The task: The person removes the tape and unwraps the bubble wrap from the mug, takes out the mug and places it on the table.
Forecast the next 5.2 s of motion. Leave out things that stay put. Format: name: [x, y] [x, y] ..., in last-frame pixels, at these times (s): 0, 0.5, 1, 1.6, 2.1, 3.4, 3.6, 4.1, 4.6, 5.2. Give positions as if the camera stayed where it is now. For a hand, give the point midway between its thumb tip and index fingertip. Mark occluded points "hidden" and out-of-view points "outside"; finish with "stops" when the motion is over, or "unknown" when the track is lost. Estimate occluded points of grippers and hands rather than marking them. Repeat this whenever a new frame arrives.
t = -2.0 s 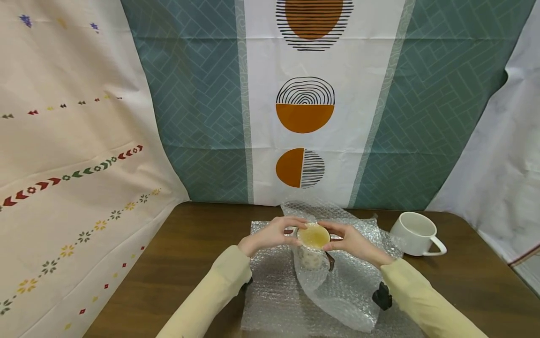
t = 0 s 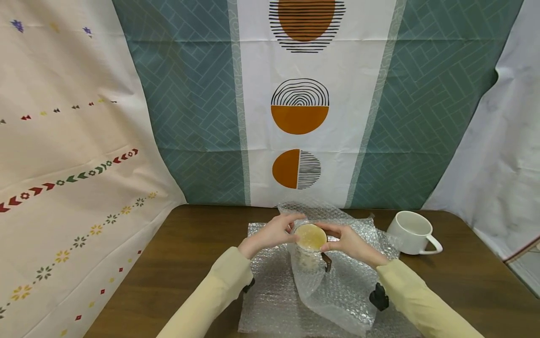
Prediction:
clear bubble wrap sheet: [331, 267] [330, 266] [327, 267] [323, 267] [318, 266] stops
left hand: [301, 227] [301, 223] [284, 218] [269, 221] [247, 237] [238, 261] [239, 262] [247, 266] stops
right hand: [316, 237] [316, 236] [315, 237] [316, 237] [315, 237] [316, 236] [316, 236] [316, 235] [320, 232] [329, 250]

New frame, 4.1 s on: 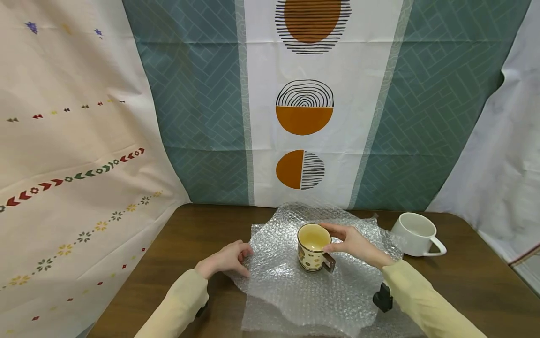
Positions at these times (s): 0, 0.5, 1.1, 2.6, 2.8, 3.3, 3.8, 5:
yellow cartoon mug with brown handle: [314, 248] [313, 248] [313, 248] [315, 247] [317, 246] [317, 247] [328, 245] [398, 252]
right hand: [319, 236] [323, 233] [332, 251] [329, 258] [335, 250] [336, 248] [347, 245] [423, 253]

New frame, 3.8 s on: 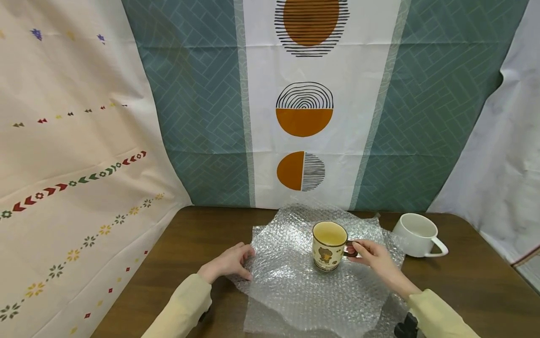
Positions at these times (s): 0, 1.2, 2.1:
yellow cartoon mug with brown handle: [329, 246] [399, 252] [428, 264]
right hand: [348, 246] [424, 253] [455, 264]

